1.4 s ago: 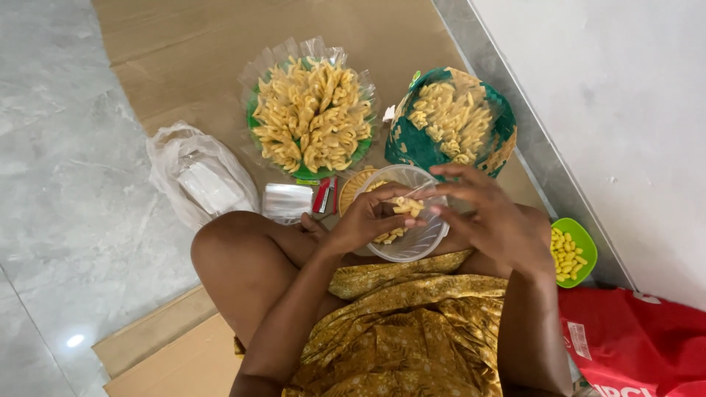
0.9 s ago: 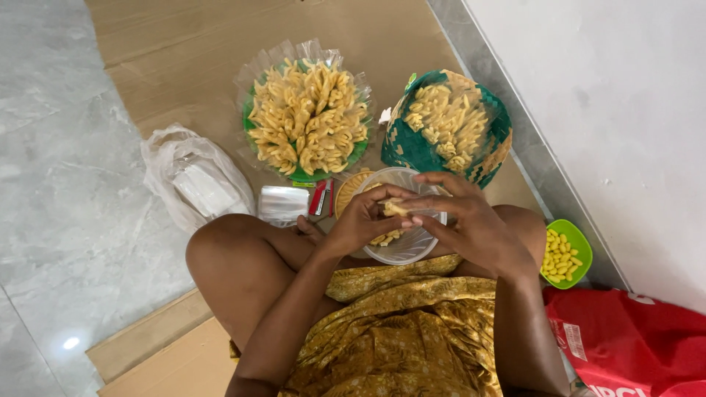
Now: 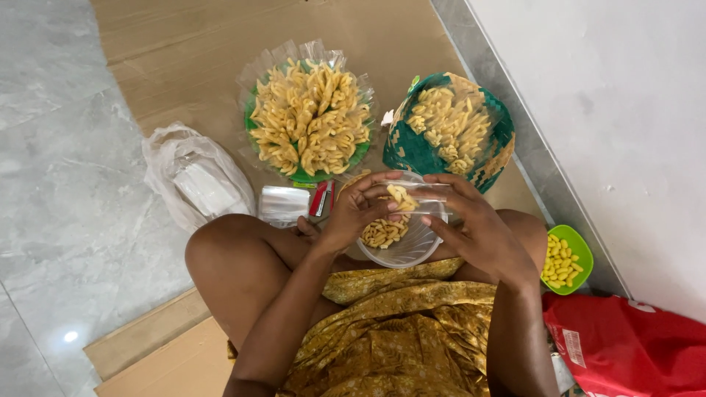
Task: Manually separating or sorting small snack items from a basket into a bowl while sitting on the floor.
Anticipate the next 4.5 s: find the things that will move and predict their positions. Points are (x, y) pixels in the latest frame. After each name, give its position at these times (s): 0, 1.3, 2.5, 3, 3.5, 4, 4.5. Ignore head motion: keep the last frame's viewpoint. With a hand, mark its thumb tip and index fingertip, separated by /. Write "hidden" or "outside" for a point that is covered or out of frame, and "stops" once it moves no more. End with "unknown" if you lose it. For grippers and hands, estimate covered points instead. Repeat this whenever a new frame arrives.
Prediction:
small clear packet of snack sticks: (408, 198) (371, 177) (391, 194) stops
yellow snack stick: hidden hidden (412, 193) (396, 188) hidden hidden hidden
left hand: (396, 204)/(398, 172) (361, 176)/(366, 157) (374, 190)/(384, 171) (375, 193)/(383, 176) (382, 196)/(391, 181) stops
right hand: (427, 218)/(410, 190) (387, 237)/(377, 228) (416, 194)/(417, 185) (431, 196)/(420, 188) (412, 211)/(404, 184) (421, 213)/(412, 173) (419, 212)/(410, 182)

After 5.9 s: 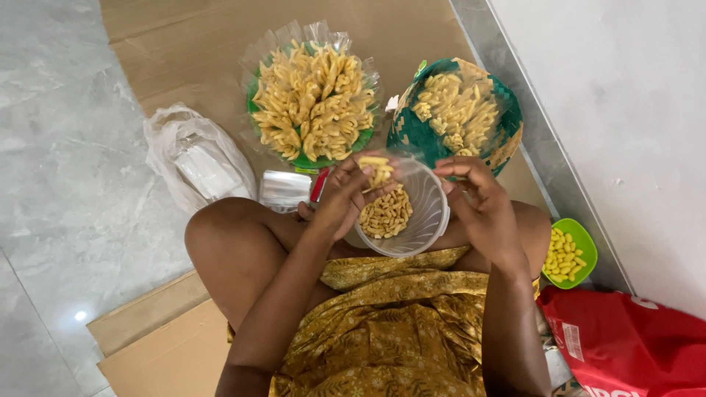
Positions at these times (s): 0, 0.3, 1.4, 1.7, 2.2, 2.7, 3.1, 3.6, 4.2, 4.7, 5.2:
small clear packet of snack sticks: (382, 171) (366, 167) (383, 172) (391, 176) (391, 176) (392, 179) (390, 178) (385, 168) (457, 145) (442, 137) (439, 128)
yellow snack stick: hidden hidden (442, 169) (395, 178) hidden hidden hidden hidden hidden hidden hidden
left hand: (371, 166)/(380, 151) (351, 159)/(360, 154) (372, 174)/(378, 157) (375, 179)/(381, 164) (378, 179)/(383, 164) (389, 185)/(397, 165) (388, 186)/(394, 166) (378, 174)/(377, 146) (315, 149)/(313, 132) (317, 146)/(315, 129) (318, 144)/(316, 126)
right hand: (443, 185)/(435, 169) (383, 225)/(376, 203) (448, 172)/(444, 160) (435, 170)/(426, 156) (411, 188)/(404, 173) (412, 198)/(398, 185) (409, 200)/(397, 186) (414, 182)/(405, 174) (466, 148)/(462, 145) (445, 142)/(448, 143) (446, 133)/(447, 131)

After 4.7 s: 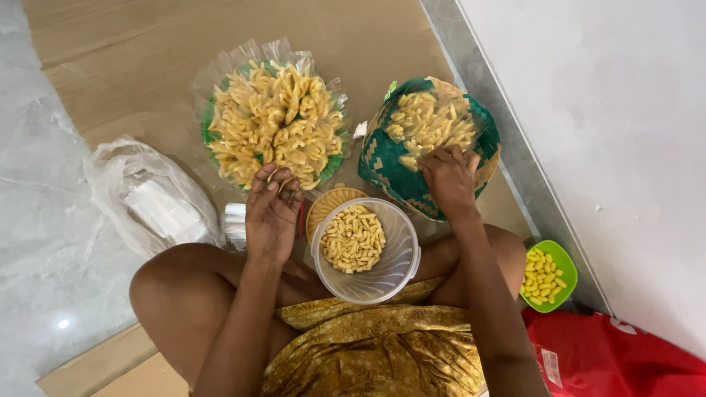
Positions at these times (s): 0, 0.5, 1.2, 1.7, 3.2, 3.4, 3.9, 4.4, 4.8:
small clear packet of snack sticks: (416, 161) (413, 151) (416, 152) (416, 154) (431, 158) (431, 158) (432, 160) (446, 175) (446, 175)
left hand: (273, 186)/(271, 166) (273, 184)/(272, 164) (274, 184)/(272, 164) (275, 183)/(272, 164) (272, 185)/(271, 166) (273, 185)/(271, 166) (274, 185)/(273, 165) (198, 164)/(211, 172) (269, 207)/(261, 203)
right hand: (419, 167)/(422, 168) (420, 158)/(421, 156) (426, 153)/(428, 152) (419, 164)/(421, 160) (422, 158)/(424, 161) (422, 157)/(424, 160) (425, 163)/(423, 158) (492, 191)/(499, 170) (524, 223)/(531, 201)

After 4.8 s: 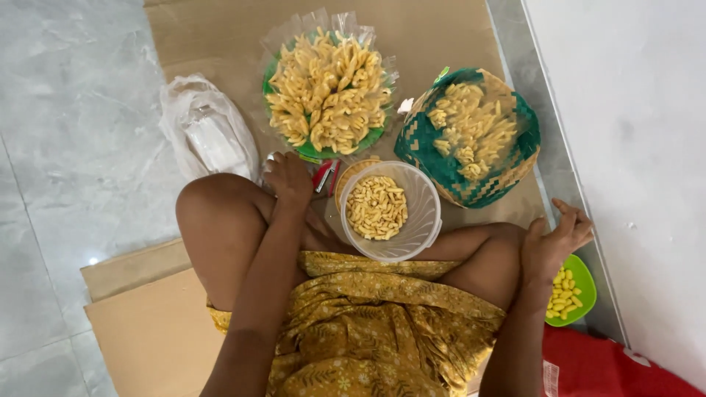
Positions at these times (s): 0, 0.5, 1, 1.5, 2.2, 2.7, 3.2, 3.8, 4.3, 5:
small empty clear plastic bag: hidden hidden (291, 171) (323, 143) (408, 180) (389, 189) (392, 188) (397, 194) (391, 202) (393, 196)
left hand: (297, 171)/(290, 166) (297, 174)/(292, 171) (288, 176)/(288, 173) (317, 157)/(316, 137) (407, 182)/(403, 178) (395, 199)/(385, 192) (390, 197)/(389, 185) (395, 198)/(393, 194) (392, 198)/(400, 188) (398, 197)/(413, 176)
right hand: (543, 224)/(554, 201) (542, 221)/(553, 201) (539, 221)/(547, 203) (538, 219)/(548, 202) (417, 179)/(428, 158) (389, 194)/(391, 193) (392, 187)/(399, 192) (402, 201)/(394, 196) (379, 221)/(381, 197) (397, 193)/(383, 213)

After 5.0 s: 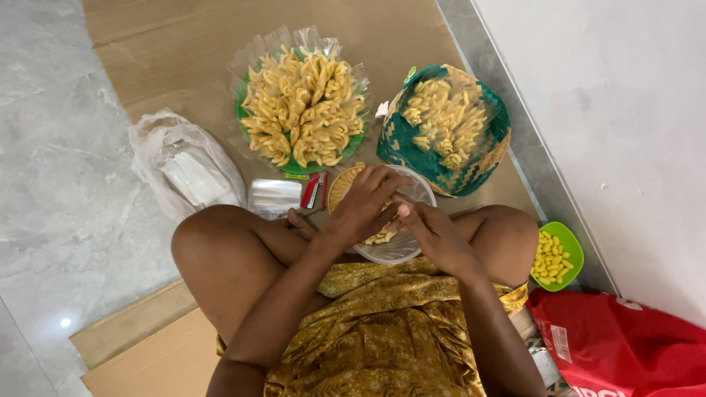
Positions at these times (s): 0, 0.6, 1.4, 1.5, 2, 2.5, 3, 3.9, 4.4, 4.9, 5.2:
small empty clear plastic bag: (397, 203) (396, 197) (388, 188) (387, 188) (387, 189) (387, 189) (383, 193) (388, 193) (403, 204) (409, 208) (407, 209)
handful of yellow snack sticks: hidden hidden hidden hidden hidden (372, 239) (400, 223) (441, 215) (426, 221) (420, 228) (415, 229)
left hand: (400, 203)/(413, 180) (394, 208)/(402, 183) (400, 205)/(399, 172) (399, 204)/(398, 171) (399, 205)/(400, 173) (400, 206)/(399, 171) (393, 191)/(396, 188) (389, 192)/(389, 191) (404, 213)/(411, 196) (400, 204)/(413, 184) (410, 206)/(425, 187)
right hand: (404, 200)/(389, 220) (421, 197)/(394, 202) (367, 244)/(367, 217) (366, 247)/(358, 224) (366, 244)/(361, 229) (373, 250)/(358, 229) (392, 230)/(384, 218) (427, 215)/(423, 186) (413, 217)/(402, 190) (407, 233)/(400, 192) (398, 235)/(400, 198)

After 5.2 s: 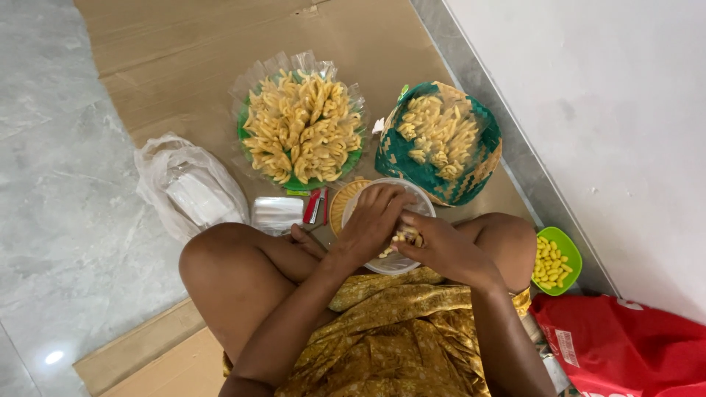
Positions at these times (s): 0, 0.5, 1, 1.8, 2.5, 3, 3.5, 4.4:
small empty clear plastic bag: (400, 217) (402, 211) (394, 227) (401, 216) (399, 208) (401, 211) (406, 208) (406, 203)
handful of yellow snack sticks: (409, 236) (421, 226) (418, 231) (423, 225) (425, 218) (430, 215) (437, 212) (446, 203)
left hand: (403, 214)/(416, 195) (405, 233)/(421, 190) (388, 204)/(410, 208) (403, 236)/(402, 211) (409, 228)/(408, 180) (406, 225)/(409, 186) (406, 225)/(412, 190) (398, 207)/(393, 205)
right hand: (393, 243)/(393, 206) (408, 230)/(399, 213) (402, 232)/(399, 229) (409, 223)/(410, 221) (409, 211)/(412, 210) (415, 214)/(413, 206) (424, 212)/(417, 198) (430, 210)/(428, 191)

